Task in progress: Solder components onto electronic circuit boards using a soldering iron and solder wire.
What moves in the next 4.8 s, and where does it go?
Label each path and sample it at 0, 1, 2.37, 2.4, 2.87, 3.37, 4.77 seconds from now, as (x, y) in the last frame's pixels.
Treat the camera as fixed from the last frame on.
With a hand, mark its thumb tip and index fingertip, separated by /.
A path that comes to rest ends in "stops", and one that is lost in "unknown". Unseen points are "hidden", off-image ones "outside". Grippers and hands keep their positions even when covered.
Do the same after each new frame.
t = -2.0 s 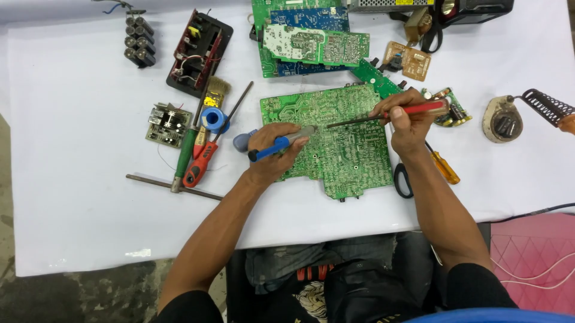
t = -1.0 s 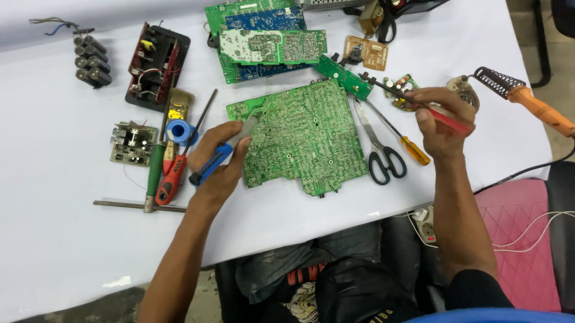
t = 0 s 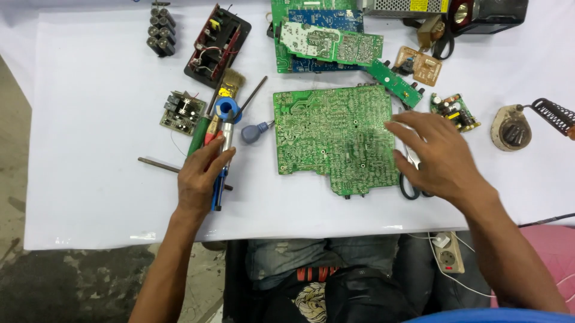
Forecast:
blue and silver desoldering pump: (223, 166) (248, 173) stops
blue solder spool: (226, 109) (229, 109) (220, 126) (226, 132) (306, 199) (321, 188) (319, 188)
large green circuit board: (335, 136) (335, 136) (335, 136) (335, 136) (342, 131) (345, 147) hidden
narrow green and white circuit board: (331, 45) (331, 45) (331, 45) (331, 45) (331, 45) (331, 45) (352, 117)
thin strand of solder wire: (176, 145) hidden hidden hidden (227, 213) (243, 220) (275, 210)
left hand: (222, 155)/(230, 147) (238, 122)/(222, 94) (223, 134)/(211, 110) (229, 139)/(215, 114) (304, 209)/(306, 180) (319, 196)/(315, 172) (335, 131)/(338, 102)
right hand: (396, 150)/(388, 125) (312, 131)/(300, 117) (397, 138)/(404, 105) (381, 139)/(386, 101) (349, 118)/(350, 82) (357, 119)/(358, 97) unknown

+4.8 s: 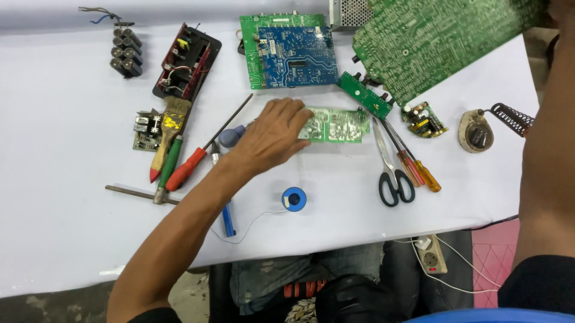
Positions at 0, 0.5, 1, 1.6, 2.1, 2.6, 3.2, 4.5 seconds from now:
large green circuit board: hidden hidden (270, 42) (276, 59) stops
narrow green and white circuit board: (322, 125) (325, 142) (322, 134) stops
orange soldering iron: (534, 134) (534, 134) (534, 134) (534, 134) (553, 139) (432, 159) (286, 184) (326, 138)
thin strand of solder wire: (252, 224) (252, 224) (252, 224) (252, 224) hidden hidden (261, 194) (293, 174)
left hand: (307, 140)/(308, 111) (311, 156)/(314, 128) (311, 154)/(314, 127) (292, 150)/(289, 123) (290, 214)/(284, 177) (282, 213)/(277, 195) (248, 196)/(247, 197) (288, 188)/(294, 186)

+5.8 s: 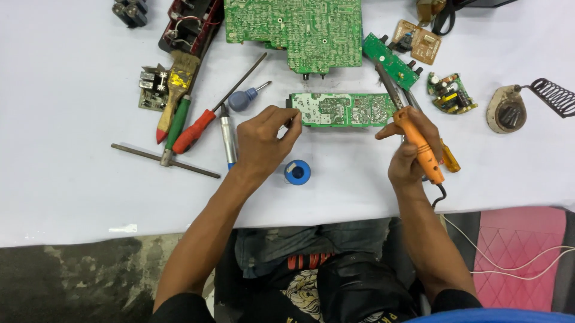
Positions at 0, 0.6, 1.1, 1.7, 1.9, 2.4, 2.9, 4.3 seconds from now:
orange soldering iron: (405, 123) (356, 109) (350, 107) (398, 130) (388, 142) (385, 139) (380, 142) (396, 130)
thin strand of solder wire: (304, 113) (321, 123) (324, 128) (306, 119) stops
left hand: (299, 113)/(296, 114) (313, 122)/(315, 123) (317, 130)/(321, 130) (296, 119)/(298, 118) (299, 120)/(297, 120) stops
right hand: (411, 150)/(409, 111) (327, 124)/(337, 116) (329, 122)/(335, 116) (399, 152)/(400, 118) (397, 165)/(392, 130) (397, 149)/(395, 135) (389, 150)/(388, 138) (398, 154)/(400, 117)

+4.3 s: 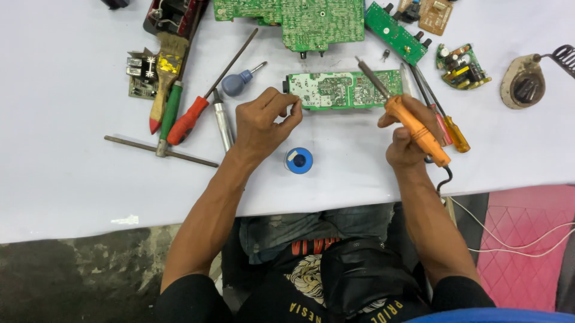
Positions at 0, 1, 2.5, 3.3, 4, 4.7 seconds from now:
orange soldering iron: (398, 109) (371, 122) (367, 121) (369, 121) (368, 121) (343, 94)
thin strand of solder wire: (305, 100) (310, 101) (311, 101) (312, 95) (311, 96) (327, 104)
left hand: (298, 101)/(297, 102) (301, 102)/(298, 106) (299, 103)/(297, 110) (301, 102)/(299, 104) (302, 103)/(297, 102) (320, 101)/(314, 101)
right hand: (400, 135)/(403, 94) (373, 127)/(377, 116) (370, 128)/(373, 117) (372, 131)/(376, 120) (370, 129)/(374, 118) (332, 107)/(335, 101)

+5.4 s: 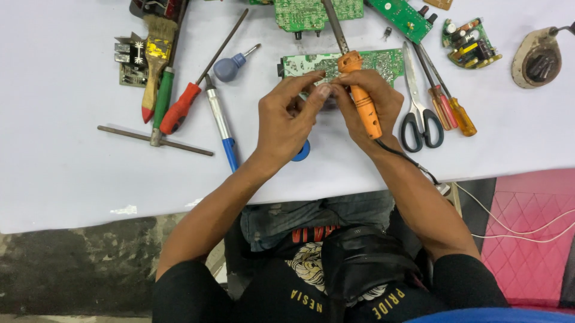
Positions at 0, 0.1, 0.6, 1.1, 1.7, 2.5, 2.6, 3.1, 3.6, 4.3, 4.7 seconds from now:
blue solder spool: (302, 151) (302, 151) (302, 151) (302, 151) (302, 151) (284, 138) (284, 137) (289, 135) stops
orange soldering iron: (352, 67) (349, 67) (388, 96) (374, 103) (372, 109) (377, 106) (377, 107) (374, 107) stops
thin strand of solder wire: (328, 84) (331, 83) (304, 78) (308, 82) (306, 80) (311, 78) (311, 77) (312, 73) (312, 71) (318, 65) (317, 66)
left hand: (327, 90)/(324, 78) (327, 90)/(328, 77) (316, 83)/(316, 78) (316, 84)/(317, 85) (314, 84)/(315, 84) (320, 82)/(320, 82) (320, 83)/(320, 84) (320, 82)/(320, 76) (317, 77)/(316, 69) stops
right hand: (331, 83)/(340, 77) (331, 83)/(338, 77) (387, 114)/(391, 84) (375, 109)/(373, 89) (374, 114)/(369, 95) (382, 113)/(378, 94) (382, 114)/(378, 94) (380, 116)/(378, 97) (380, 116)/(377, 98) (378, 110)/(374, 91) (373, 111)/(369, 94)

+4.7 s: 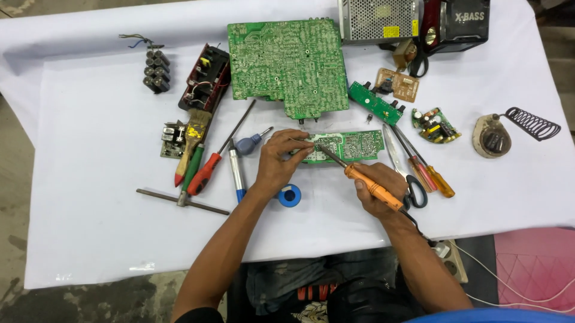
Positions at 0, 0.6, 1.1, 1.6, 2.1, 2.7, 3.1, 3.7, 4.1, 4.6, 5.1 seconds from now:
orange soldering iron: (355, 173) (354, 176) (358, 177) (359, 174) (366, 179) stops
thin strand of solder wire: (310, 144) (309, 144) (309, 145) (309, 147) (312, 152) (314, 151) stops
right hand: (356, 178)/(352, 165) (356, 180)/(353, 167) (359, 181)/(360, 172) (362, 180)/(365, 175) (369, 183)/(370, 177) (371, 183)/(371, 178) (370, 182)/(371, 177) (367, 184)/(368, 180) (371, 181)/(371, 178) stops

